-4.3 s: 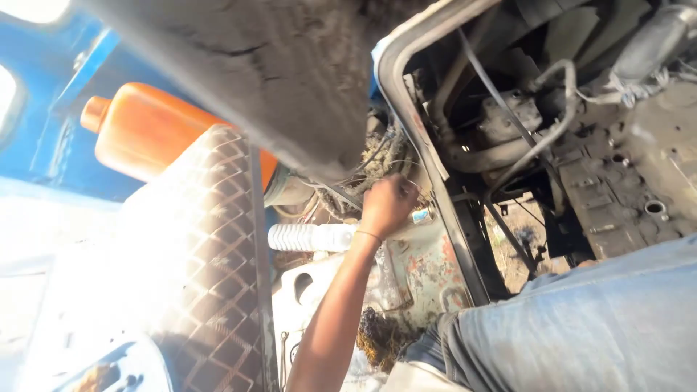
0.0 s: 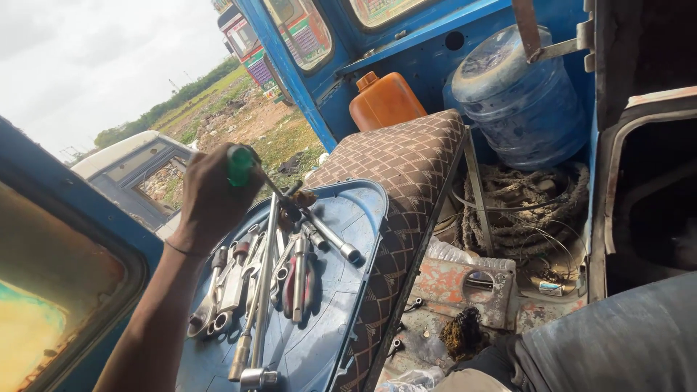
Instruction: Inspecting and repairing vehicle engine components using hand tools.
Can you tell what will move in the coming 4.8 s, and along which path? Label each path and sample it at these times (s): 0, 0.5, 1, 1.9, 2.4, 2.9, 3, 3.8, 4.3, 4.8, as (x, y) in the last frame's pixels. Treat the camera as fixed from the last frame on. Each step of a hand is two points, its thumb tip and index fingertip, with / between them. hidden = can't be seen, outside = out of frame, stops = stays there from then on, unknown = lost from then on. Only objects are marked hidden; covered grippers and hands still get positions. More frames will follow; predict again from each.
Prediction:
green-handled screwdriver with yellow shaft: (253, 174) (570, 283) hidden outside outside outside outside outside outside outside

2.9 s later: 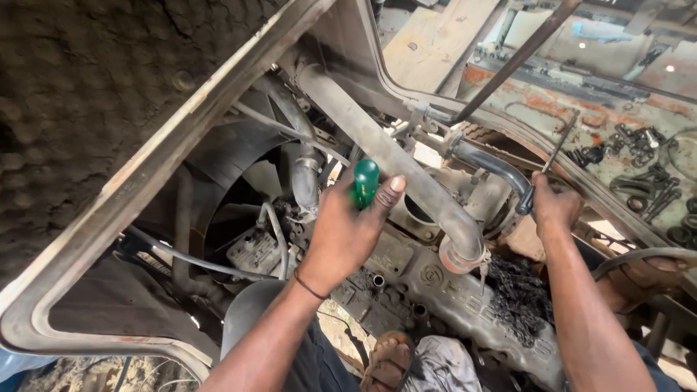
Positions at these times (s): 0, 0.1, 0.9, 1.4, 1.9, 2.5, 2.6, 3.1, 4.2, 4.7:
green-handled screwdriver with yellow shaft: (365, 185) (364, 187) (363, 221) (392, 253) (497, 355) outside outside (456, 329) (343, 278) (347, 274)
small dark flashlight: hidden hidden (307, 213) (229, 218) (469, 348) (511, 391) (505, 381) (416, 315) hidden hidden
left hand: (403, 182)/(387, 188) (403, 186)/(385, 189) (320, 226)/(321, 207) (254, 207)/(266, 219) (434, 312)/(469, 335) (494, 351)/(513, 361) (487, 339)/(507, 349) (398, 293)/(413, 299) (355, 271)/(361, 267) (352, 267)/(358, 266)
right hand: (535, 175)/(542, 191) (543, 177)/(553, 190) (357, 233)/(359, 208) (392, 258)/(389, 250) (494, 364)/(488, 345) outside outside (473, 345)/(460, 314) (348, 293)/(352, 277) (353, 281)/(357, 270)

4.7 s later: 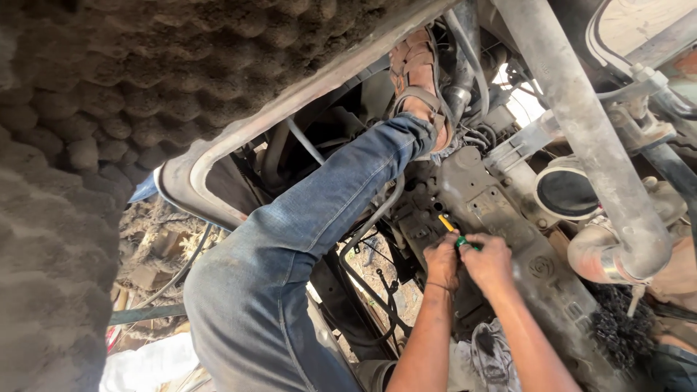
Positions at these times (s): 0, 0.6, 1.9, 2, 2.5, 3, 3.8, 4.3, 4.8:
green-handled screwdriver with yellow shaft: (456, 236) (453, 234) (451, 239) (452, 239) (453, 261) (472, 232) (470, 212) (478, 209) (491, 226)
small dark flashlight: hidden hidden hidden hidden (428, 255) (444, 235) (442, 246) (440, 245) (435, 246)
left hand: (455, 232)/(459, 233) (452, 228)/(451, 236) (451, 233)/(448, 234) (452, 232)/(449, 234) (436, 245)/(437, 244) (456, 228)/(457, 232) (448, 242)/(450, 242) (445, 240)/(445, 239) (443, 240)/(442, 239)
right hand: (464, 246)/(468, 238) (455, 244)/(455, 241) (451, 254)/(457, 248) (456, 254)/(460, 248) (455, 274)/(459, 259) (477, 247)/(483, 237) (488, 219)/(492, 220) (499, 223)/(489, 214) (504, 238)/(494, 224)

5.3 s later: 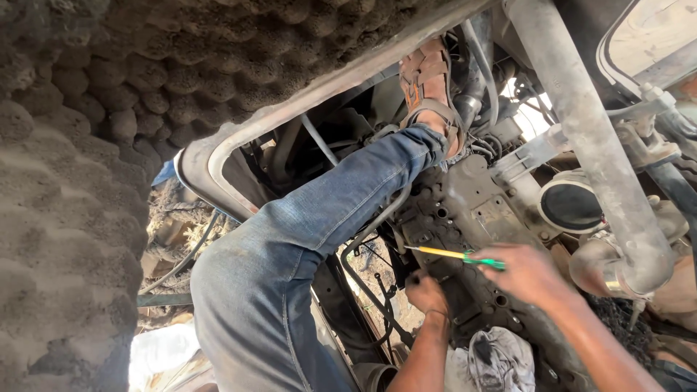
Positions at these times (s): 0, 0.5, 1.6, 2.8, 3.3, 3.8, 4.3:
green-handled screwdriver with yellow shaft: (460, 256) (453, 265) (475, 227) (475, 220) (471, 213) (475, 225) (498, 227)
small dark flashlight: (416, 280) (401, 278) hidden hidden hidden hidden hidden
left hand: (418, 267)/(421, 267) (409, 269)/(413, 273) (399, 258)/(406, 266) (402, 261)/(409, 267) (402, 261)/(409, 267) (404, 259)/(411, 265) (408, 263)/(413, 268)
right hand: (481, 272)/(469, 257) (491, 291)/(468, 272) (488, 236)/(490, 228) (490, 226)/(490, 223) (487, 214)/(489, 216) (499, 232)/(495, 226) (526, 242)/(525, 234)

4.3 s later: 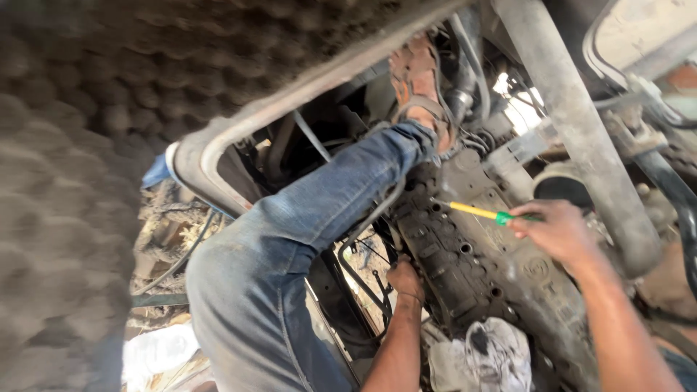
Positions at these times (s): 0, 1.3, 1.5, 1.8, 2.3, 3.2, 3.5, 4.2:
green-handled screwdriver with yellow shaft: (492, 215) (490, 236) (485, 225) (526, 254) (518, 262) (514, 259) (494, 261) (505, 264)
left hand: (406, 254)/(411, 259) (497, 236)/(501, 231) (509, 234)/(520, 228) (518, 263)/(529, 268) (511, 260)/(517, 265) (512, 258)/(516, 261) (474, 249)/(496, 258) (502, 254)/(507, 263)
right hand: (519, 228)/(518, 220) (506, 256)/(509, 244) (517, 257)/(510, 235) (542, 269)/(539, 251) (527, 276)/(533, 262) (532, 269)/(534, 262) (516, 278)/(515, 268) (515, 278)/(520, 268)

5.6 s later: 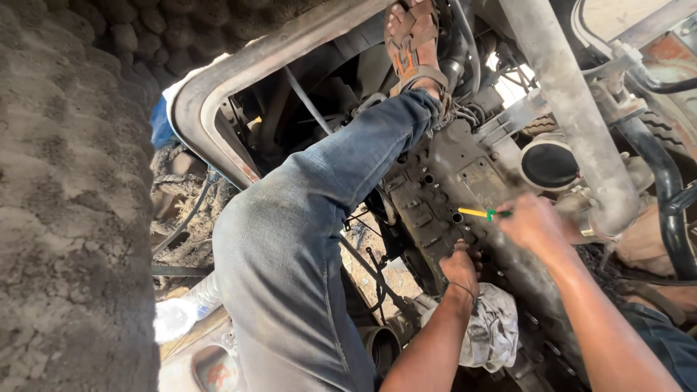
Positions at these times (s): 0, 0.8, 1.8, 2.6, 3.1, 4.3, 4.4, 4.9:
green-handled screwdriver with yellow shaft: (485, 215) (497, 249) (476, 239) (483, 248) (481, 246) (461, 275) stops
left hand: (460, 239)/(467, 247) (401, 237)/(410, 236) (468, 231)/(470, 233) (475, 239)/(471, 240) (480, 240)/(471, 239) (377, 234)/(374, 234) (377, 241)/(370, 244) (384, 253)/(369, 250)
right hand: (498, 222)/(501, 215) (512, 264)/(511, 253) (480, 258)/(484, 246) (490, 264)/(495, 254) (494, 262)/(497, 251) (476, 282)/(473, 273) (475, 290)/(473, 280) (476, 289)/(475, 279)

